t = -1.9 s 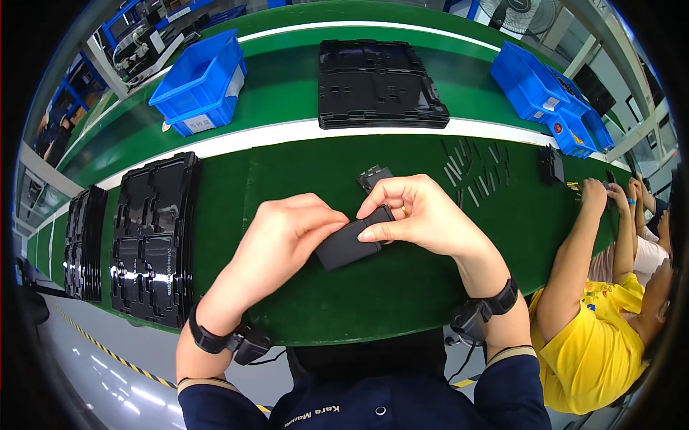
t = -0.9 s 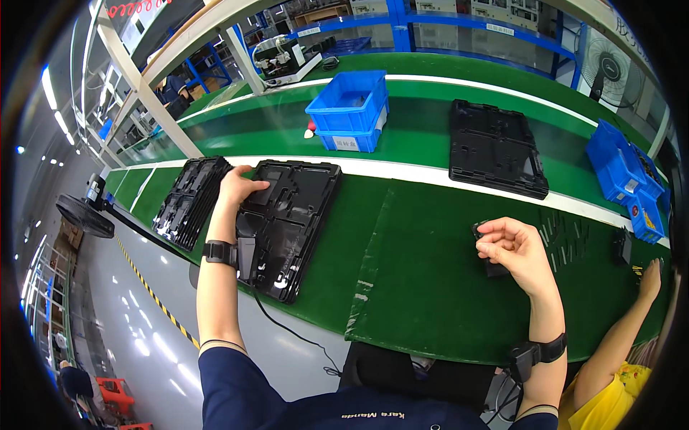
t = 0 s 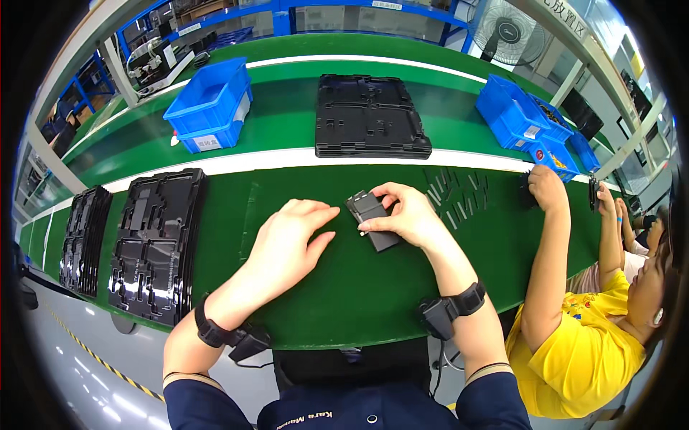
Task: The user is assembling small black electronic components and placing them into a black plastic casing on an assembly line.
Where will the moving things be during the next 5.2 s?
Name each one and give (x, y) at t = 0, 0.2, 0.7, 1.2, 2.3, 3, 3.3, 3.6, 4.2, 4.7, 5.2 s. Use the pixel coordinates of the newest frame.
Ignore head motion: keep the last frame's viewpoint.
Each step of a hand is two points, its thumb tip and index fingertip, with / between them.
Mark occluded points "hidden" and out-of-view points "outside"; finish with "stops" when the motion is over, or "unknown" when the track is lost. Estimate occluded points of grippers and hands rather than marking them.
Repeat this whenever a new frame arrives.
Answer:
small black rectangular casing: (372, 218) (372, 215) (327, 214) (302, 233) (332, 231) (333, 247) (325, 257) (321, 257) (331, 230) (334, 246) (191, 192)
thin dark strip: hidden hidden (429, 199) (416, 198) (340, 221) (344, 236) (339, 249) (335, 249) (345, 228) hidden hidden
left hand: (326, 234)/(333, 211) (330, 230)/(332, 210) (313, 214)/(317, 212) (302, 232)/(296, 221) (331, 237)/(332, 220) (334, 247)/(337, 232) (328, 255)/(331, 241) (324, 256)/(327, 242) (328, 251)/(329, 213) (319, 234)/(321, 230) (191, 198)/(185, 170)
right hand: (364, 229)/(375, 197) (360, 217)/(371, 193) (439, 202)/(439, 197) (418, 203)/(421, 196) (356, 204)/(353, 205) (354, 216)/(353, 223) (349, 230)/(350, 235) (343, 239)/(338, 223) (351, 222)/(351, 208) (343, 249)/(344, 233) (350, 234)/(350, 180)

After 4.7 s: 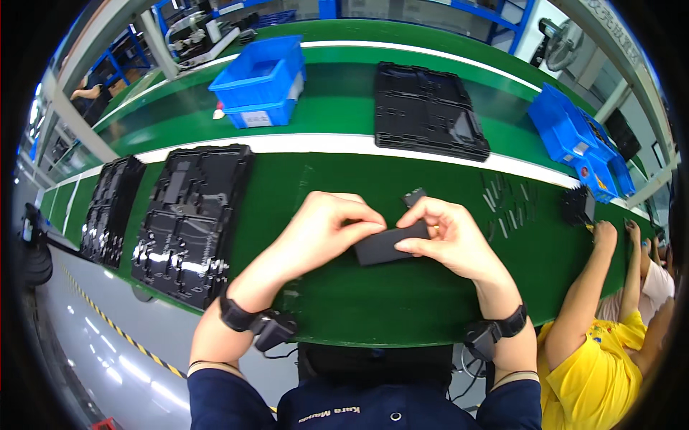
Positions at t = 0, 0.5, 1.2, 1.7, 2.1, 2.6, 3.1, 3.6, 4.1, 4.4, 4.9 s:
small black rectangular casing: (391, 243) (238, 170) (212, 185) hidden hidden hidden hidden hidden hidden hidden hidden
blue plastic bin: (258, 73) (258, 73) (258, 73) (264, 56) (334, 85) (330, 79) stops
blue labelled bin holding a phone: (262, 109) (262, 109) (262, 109) (262, 109) (262, 109) (273, 98) (284, 105) stops
left hand: (376, 229)/(378, 225) (237, 176)/(231, 146) (197, 112)/(198, 91) (277, 96)/(278, 84) (346, 117)/(351, 109) (241, 107)/(239, 110) (253, 122)/(249, 129) (253, 122)/(249, 127) stops
right hand: (400, 247)/(402, 230) (412, 234)/(416, 177) (495, 367)/(468, 328) (491, 101)/(458, 84) (389, 71)/(388, 72) (327, 78)/(327, 81) (292, 95)/(303, 98) (291, 94)/(304, 90) (282, 111)/(280, 119) (285, 115)/(277, 125) (290, 106)/(287, 103)

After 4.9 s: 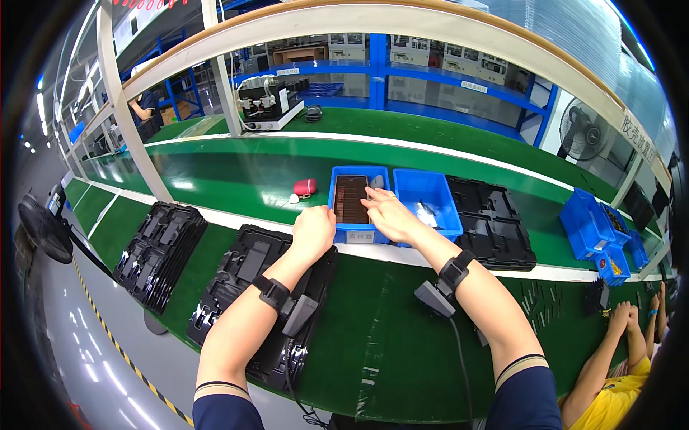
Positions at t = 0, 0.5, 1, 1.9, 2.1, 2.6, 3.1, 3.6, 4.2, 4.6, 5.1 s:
right hand: (370, 209)/(362, 203) (365, 216)/(351, 222) (370, 206)/(361, 204) (371, 206)/(365, 215) (370, 204)/(362, 210) (364, 192)/(356, 198) (363, 197)/(355, 197) (359, 200)/(356, 201) (369, 194)/(362, 200) (356, 197)/(357, 201) (360, 193)/(355, 193)

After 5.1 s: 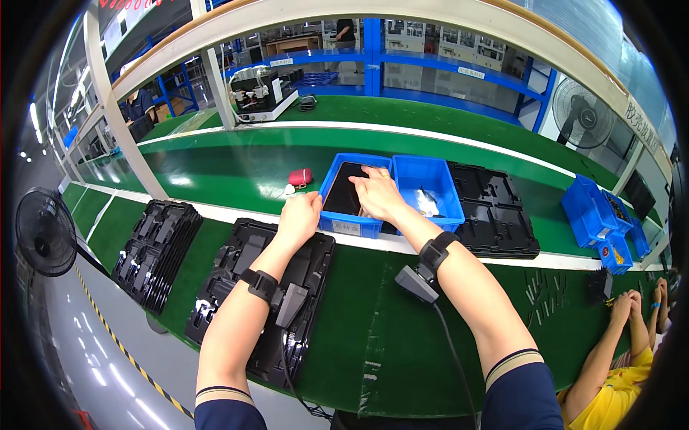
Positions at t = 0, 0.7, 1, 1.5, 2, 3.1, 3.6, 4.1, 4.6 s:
small black rectangular casing: hidden hidden hidden (489, 322) (485, 314) (445, 318) (384, 354) (369, 357) (371, 368)
left hand: (319, 196)/(317, 202) (320, 196)/(318, 204) (320, 197)/(318, 204) (323, 196)/(321, 203) (320, 193)/(316, 195) (439, 321)/(439, 307) (386, 359)/(386, 345) (366, 366)/(363, 352) (370, 375)/(367, 363)
right hand: (356, 182)/(351, 181) (368, 165)/(370, 178) (371, 164)/(371, 174) (375, 170)/(367, 176) (478, 320)/(500, 310) (506, 245)/(507, 242) (456, 214)/(446, 209) (368, 177)/(361, 180) (368, 183)/(357, 186)

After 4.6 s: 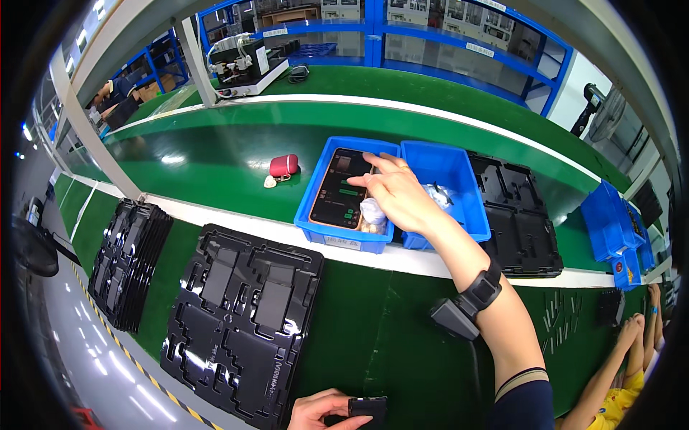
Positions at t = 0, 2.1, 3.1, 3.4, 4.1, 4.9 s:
right hand: (369, 178)/(355, 179) (361, 195)/(350, 194) (367, 171)/(358, 170) (367, 172)/(357, 172) (359, 165)/(353, 161) (354, 161)/(348, 157)

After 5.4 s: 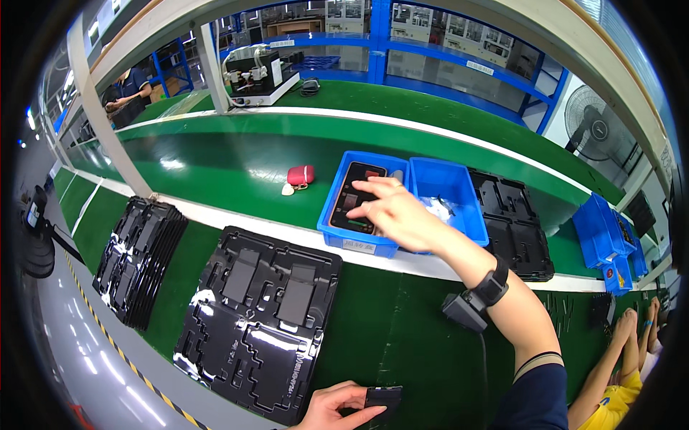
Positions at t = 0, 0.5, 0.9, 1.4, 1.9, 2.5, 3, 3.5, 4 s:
right hand: (367, 210)/(352, 216) (360, 227)/(345, 230) unknown

